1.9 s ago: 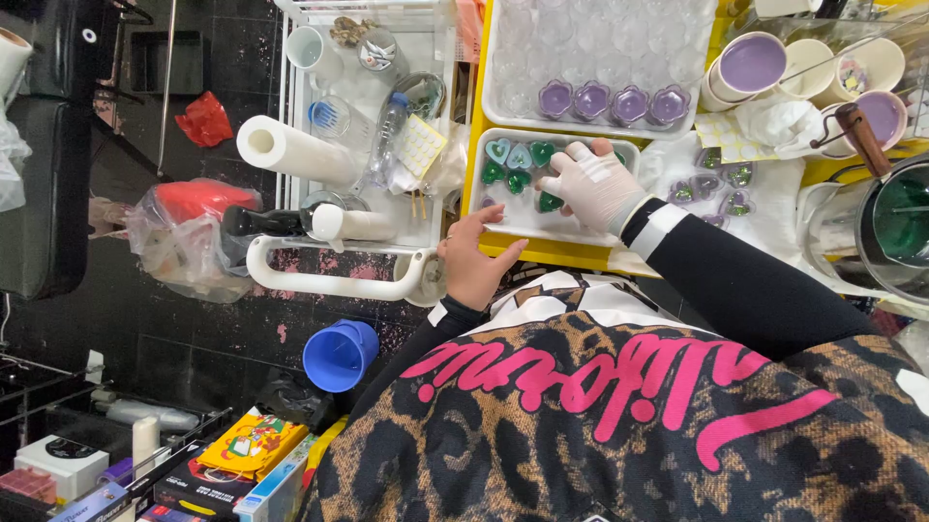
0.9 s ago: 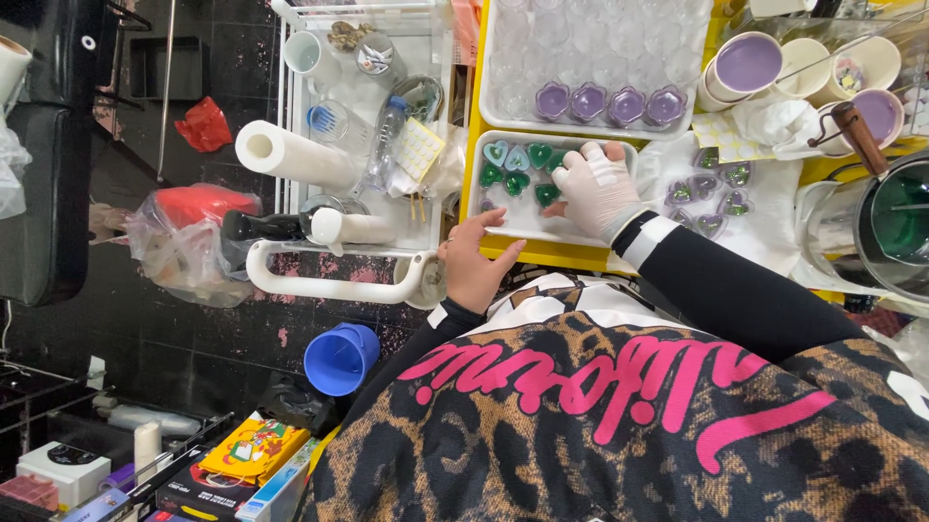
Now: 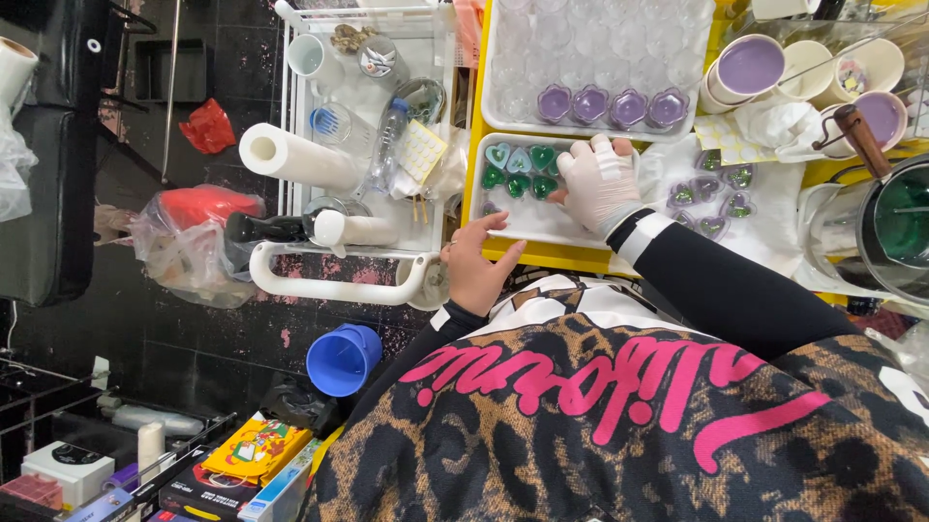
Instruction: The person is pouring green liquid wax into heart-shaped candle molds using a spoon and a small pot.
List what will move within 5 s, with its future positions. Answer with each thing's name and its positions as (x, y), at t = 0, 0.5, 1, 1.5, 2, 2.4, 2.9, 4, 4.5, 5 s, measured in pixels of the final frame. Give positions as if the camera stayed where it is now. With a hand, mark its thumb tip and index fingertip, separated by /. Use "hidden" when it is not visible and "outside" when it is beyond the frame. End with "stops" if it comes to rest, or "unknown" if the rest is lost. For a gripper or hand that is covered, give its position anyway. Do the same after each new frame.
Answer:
purple heart-shaped candle mold: (682, 222) (682, 222) (682, 222) (682, 222) (682, 222) (682, 222) (689, 230) (794, 259) (746, 239) (720, 233)
left hand: (522, 248)/(506, 216) (522, 249)/(506, 219) (552, 253)/(547, 233) (625, 254)/(619, 227) (650, 247)/(651, 215) (640, 243)/(634, 212) (690, 243)/(672, 203) (765, 282)/(794, 230) (736, 268)/(724, 223) (708, 260)/(707, 220)
right hand: (554, 202)/(570, 176) (557, 199)/(569, 169) (628, 208)/(649, 209) (723, 269)/(729, 266) (863, 295)/(849, 294) (925, 256)/(903, 254) (863, 244)/(846, 240) (778, 250)/(750, 207) outside outside/(917, 156)

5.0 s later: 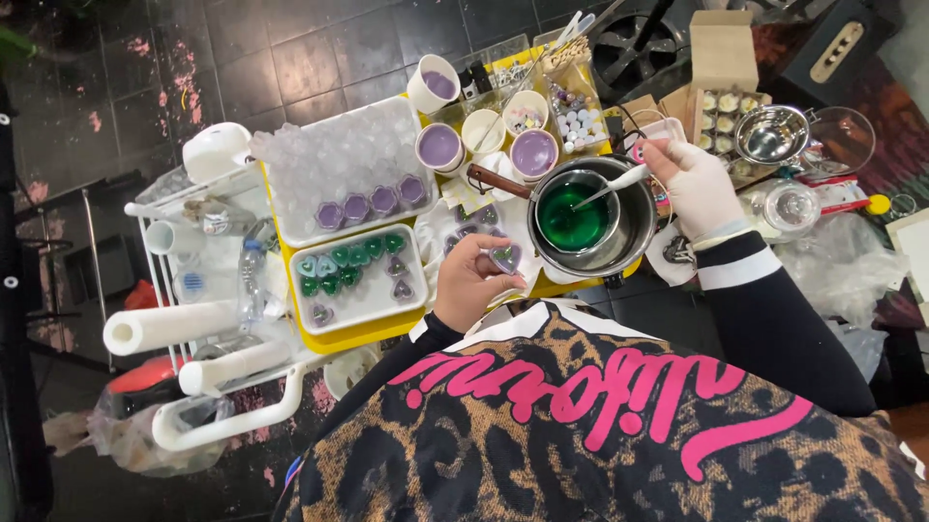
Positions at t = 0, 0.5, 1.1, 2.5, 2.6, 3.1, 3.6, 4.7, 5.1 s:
metal spoon with white handle: (611, 187) (616, 189) (648, 161) (693, 171) (698, 172) (685, 202) (705, 173) (663, 187) (662, 186)
purple heart-shaped candle mold: (505, 258) (519, 262) (522, 257) (575, 216) (576, 217) (575, 220) (569, 229) (563, 242) (567, 244)
left hand: (518, 279)/(506, 247) (528, 284)/(521, 249) (531, 278)/(519, 242) (584, 242)/(563, 206) (586, 242)/(564, 207) (585, 245)/(563, 210) (575, 255)/(558, 216) (560, 265)/(557, 222) (569, 271)/(562, 227)
right hand: (650, 149)/(639, 144) (639, 178)/(632, 181) (688, 145)/(669, 156) (758, 119)/(725, 147) (761, 121)/(728, 149) (732, 183)/(718, 192) (791, 130)/(753, 155) (714, 155)/(692, 168) (715, 156)/(696, 169)

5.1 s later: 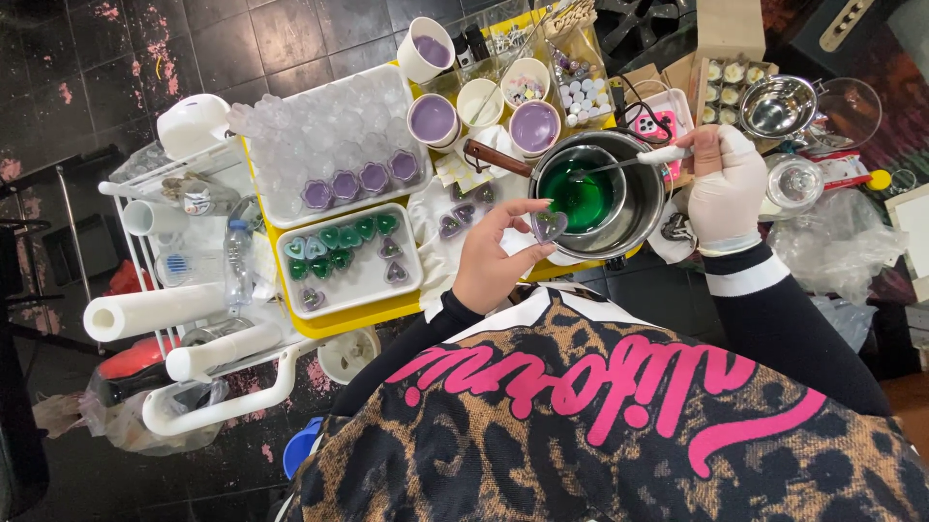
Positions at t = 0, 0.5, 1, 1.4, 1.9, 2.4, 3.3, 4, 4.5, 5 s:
metal spoon with white handle: (636, 160) (623, 155) (618, 164) (634, 159) (667, 152) (652, 169) (639, 186) (664, 161) (619, 162) (633, 168)
purple heart-shaped candle mold: (549, 225) (548, 228) (549, 237) (545, 218) (563, 202) (563, 205) (556, 213) (547, 222) (546, 227) (540, 220)
left hand: (551, 252)/(544, 207) (550, 256)/(541, 213) (550, 266)/(546, 219) (551, 244)/(537, 201) (571, 229)/(553, 190) (570, 228)/(552, 191) (563, 239)/(546, 202) (552, 247)/(536, 206) (554, 254)/(539, 212) (547, 244)/(533, 206)
right hand: (701, 131)/(682, 145) (679, 120)/(664, 137) (671, 113)/(654, 135) (705, 106)/(682, 130) (769, 90)/(734, 120) (745, 115)/(713, 145) (737, 167)/(711, 183) (759, 133)/(730, 154) (675, 127)/(661, 144) (703, 114)/(679, 139)

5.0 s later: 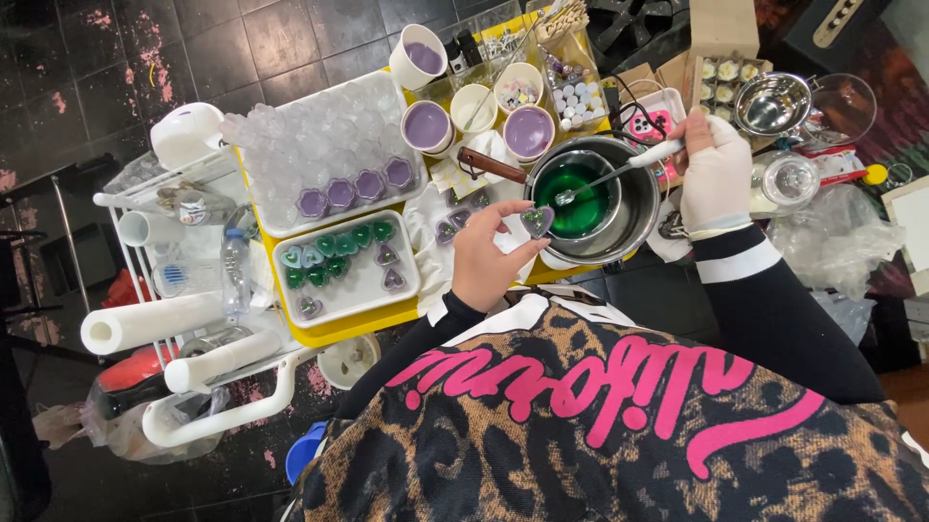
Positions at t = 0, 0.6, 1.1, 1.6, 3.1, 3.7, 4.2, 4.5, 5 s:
metal spoon with white handle: (629, 167) (650, 165) (634, 185) (619, 148) (634, 162) (639, 157) (606, 154) (606, 164) (637, 142)
purple heart-shaped candle mold: (536, 220) (555, 212) (553, 213) (538, 218) (553, 208) (544, 208) stops
left hand: (544, 244)/(529, 207) (562, 237)/(542, 201) (563, 239)/(540, 204) (549, 242)/(527, 208) (562, 234)/(542, 198) (553, 231)/(531, 198) stops
right hand: (697, 111)/(675, 137) (746, 105)/(716, 135) (723, 163)/(699, 179) (678, 103)/(660, 125) (722, 102)/(692, 137) (737, 108)/(704, 138) (659, 109)/(646, 129) (652, 105)/(636, 132) (722, 73)/(698, 104)

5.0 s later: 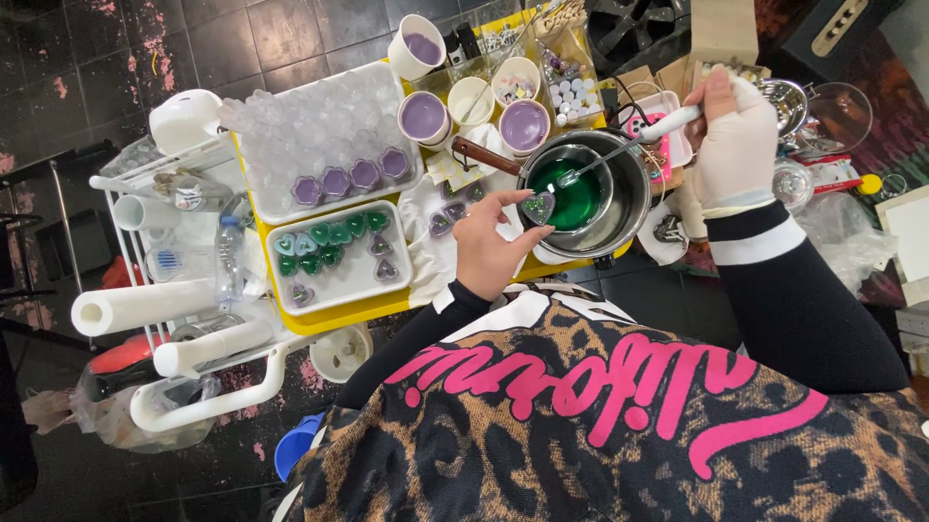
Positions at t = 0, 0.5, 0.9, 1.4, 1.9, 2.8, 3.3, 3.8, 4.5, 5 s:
metal spoon with white handle: (636, 141) (615, 167) (619, 174) (627, 142) (605, 160) (620, 168) (639, 159) (602, 156) (632, 152) (633, 161)
right hand: (722, 72)/(698, 103) (703, 110)/(675, 138) (712, 137)/(685, 156) (699, 99)/(678, 121) (656, 99)/(640, 125) (704, 115)/(678, 142) (735, 107)/(704, 135) (651, 109)/(638, 130) (702, 87)/(681, 115) (718, 91)/(687, 126)

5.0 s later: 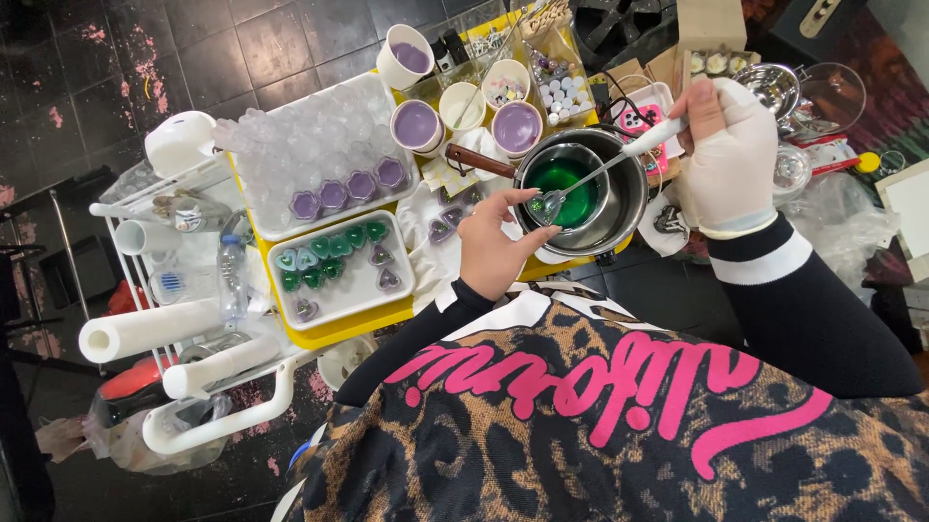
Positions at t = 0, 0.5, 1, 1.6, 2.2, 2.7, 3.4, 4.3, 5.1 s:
metal spoon with white handle: (623, 155) (610, 182) (627, 144) (599, 164) (634, 142) (608, 174) (615, 140) (614, 148) (603, 168)
purple heart-shaped candle mold: (544, 207) (545, 210) (541, 211) (525, 214) (539, 209) (541, 209) (534, 213) stops
left hand: (552, 231)/(532, 196) (555, 233)/(534, 198) (549, 236)/(529, 201) (537, 238)/(513, 206) (548, 234)/(526, 199) stops
right hand: (703, 81)/(675, 117) (687, 154)/(673, 170) (701, 95)/(681, 121) (640, 102)/(626, 126) (714, 66)/(691, 100) (689, 125)/(666, 150) (676, 108)/(662, 123) (675, 83)/(654, 113) (678, 104)/(655, 134)

